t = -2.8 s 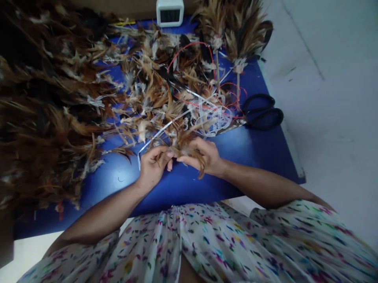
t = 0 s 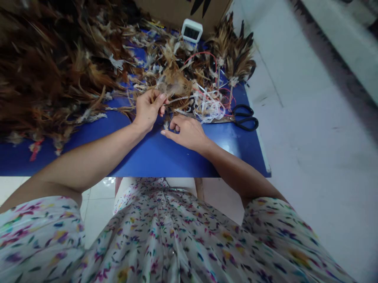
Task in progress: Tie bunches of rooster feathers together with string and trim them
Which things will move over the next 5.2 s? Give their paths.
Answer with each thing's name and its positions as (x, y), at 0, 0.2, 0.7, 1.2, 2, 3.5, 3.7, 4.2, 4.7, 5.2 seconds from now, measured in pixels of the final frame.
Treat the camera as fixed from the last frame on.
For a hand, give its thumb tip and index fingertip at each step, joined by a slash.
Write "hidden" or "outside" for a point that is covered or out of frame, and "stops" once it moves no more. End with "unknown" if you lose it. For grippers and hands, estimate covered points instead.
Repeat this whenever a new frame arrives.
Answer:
brown feather bunch on a thin stick: (171, 85) (172, 84) (173, 85) (180, 95) (183, 104) (187, 101) (183, 95) (167, 79) stops
small brown feather: (167, 123) (167, 124) (176, 117) (184, 106) hidden hidden hidden hidden hidden hidden
left hand: (169, 89)/(162, 98) (169, 90)/(162, 97) (168, 91)/(161, 98) (177, 100)/(167, 108) (179, 107)/(170, 115) (181, 108)/(173, 115) (178, 104)/(170, 111) (171, 91)/(160, 101) stops
right hand: (163, 132)/(171, 131) (167, 128)/(171, 131) (173, 120)/(181, 121) (183, 108)/(187, 111) (182, 107)/(181, 106) (177, 110)/(176, 106) (181, 109)/(181, 106) (177, 120)/(173, 120) (168, 132)/(171, 133) (176, 120)/(179, 124)

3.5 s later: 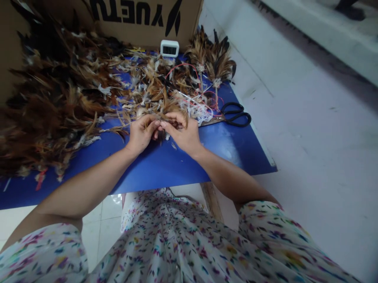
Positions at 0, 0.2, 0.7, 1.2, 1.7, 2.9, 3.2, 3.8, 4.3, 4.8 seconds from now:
brown feather bunch on a thin stick: (168, 113) (163, 109) (147, 98) (144, 98) (147, 98) (150, 100) (152, 101) (158, 109) stops
left hand: (164, 120)/(160, 128) (159, 118)/(156, 125) (152, 107)/(146, 117) (149, 105)/(145, 115) (152, 105)/(146, 116) (152, 108)/(147, 118) (156, 109)/(150, 119) (164, 120)/(157, 125) (164, 119)/(156, 126) (165, 123)/(159, 128)
right hand: (160, 123)/(161, 119) (162, 122)/(164, 118) (166, 131)/(162, 131) (160, 143)/(163, 144) (163, 131)/(167, 134) (166, 139)/(167, 142) (167, 130)/(171, 133) (178, 100)/(181, 113) (181, 98)/(182, 109) (162, 125)/(164, 124)

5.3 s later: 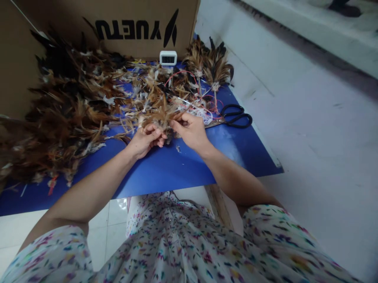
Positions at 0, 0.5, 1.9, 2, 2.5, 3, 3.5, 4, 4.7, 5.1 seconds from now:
brown feather bunch on a thin stick: (162, 119) (168, 126) (170, 127) (170, 127) (171, 127) (170, 128) (169, 130) (168, 126) (152, 117) (151, 114)
left hand: (164, 132)/(160, 136) (167, 135)/(164, 139) (168, 133)/(165, 141) (169, 133)/(165, 141) (170, 133)/(165, 140) (170, 134)/(164, 142) (169, 134)/(162, 141) (167, 135)/(162, 140) (159, 127)/(155, 132) (156, 125)/(152, 130)
right hand: (166, 120)/(169, 125) (169, 123)/(168, 128) (172, 127)/(172, 132) (173, 128)/(173, 133) (175, 129)/(177, 134) (176, 130)/(178, 134) (175, 130)/(174, 135) (181, 108)/(177, 122) (188, 115)/(188, 117) (171, 124)/(173, 127)

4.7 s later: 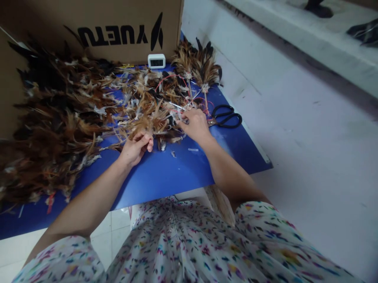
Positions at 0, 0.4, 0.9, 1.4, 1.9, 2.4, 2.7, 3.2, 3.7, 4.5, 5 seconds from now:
red string: (180, 84) (180, 84) (180, 84) (184, 90) (188, 96) (189, 108) (186, 119) (183, 129) (183, 132) (184, 137) (183, 138)
right hand: (180, 120)/(181, 121) (164, 131)/(167, 133) (195, 102)/(189, 100) unknown

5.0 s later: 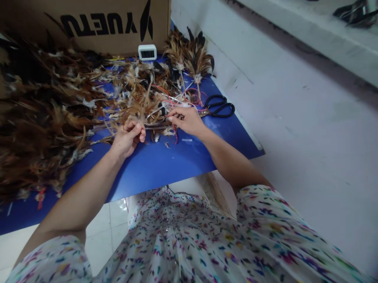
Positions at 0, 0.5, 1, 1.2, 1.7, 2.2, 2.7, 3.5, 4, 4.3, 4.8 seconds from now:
brown feather bunch on a thin stick: (138, 113) (138, 113) (139, 114) (139, 114) (140, 114) (138, 115) (147, 120) (147, 120) (143, 120) (144, 119) (136, 111)
red string: (175, 128) (175, 129) (174, 129) (175, 128) (175, 117) (175, 115) (162, 124) (156, 132) (153, 134) (154, 133) (164, 105)
left hand: (145, 125)/(139, 129) (145, 124)/(140, 129) (146, 123)/(141, 130) (145, 124)/(141, 130) (146, 123)/(141, 130) (147, 123)/(139, 131) (154, 130)/(146, 132) (154, 131)/(147, 134) (154, 130)/(148, 133) (155, 130)/(148, 133) (143, 123)/(138, 127)
right hand: (169, 118)/(168, 120) (168, 119)/(168, 121) (169, 118)/(167, 120) (170, 117)/(167, 118) (171, 109)/(173, 112) (176, 104)/(175, 107) (163, 123)/(164, 124) (159, 134)/(157, 136) (158, 135)/(154, 136) (158, 133)/(157, 134) (186, 91)/(187, 95)

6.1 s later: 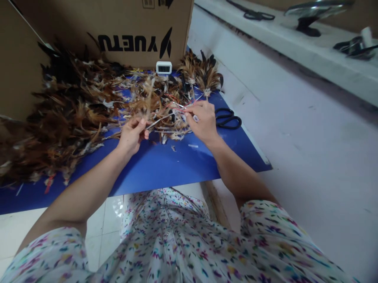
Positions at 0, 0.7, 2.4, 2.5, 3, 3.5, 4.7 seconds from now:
brown feather bunch on a thin stick: (145, 108) (162, 122) (167, 124) (166, 122) (168, 125) (170, 126) (164, 129)
left hand: (151, 117)/(144, 125) (164, 131)/(158, 135) (166, 132)/(157, 138) (165, 131)/(157, 137) (166, 132)/(160, 137) (167, 132)/(159, 140) (155, 132)/(155, 137)
right hand: (185, 112)/(183, 114) (170, 129)/(167, 130) (166, 136)/(164, 137) (165, 135)/(163, 136) (167, 134)/(167, 137) (166, 135)/(168, 139) (167, 139)/(157, 136)

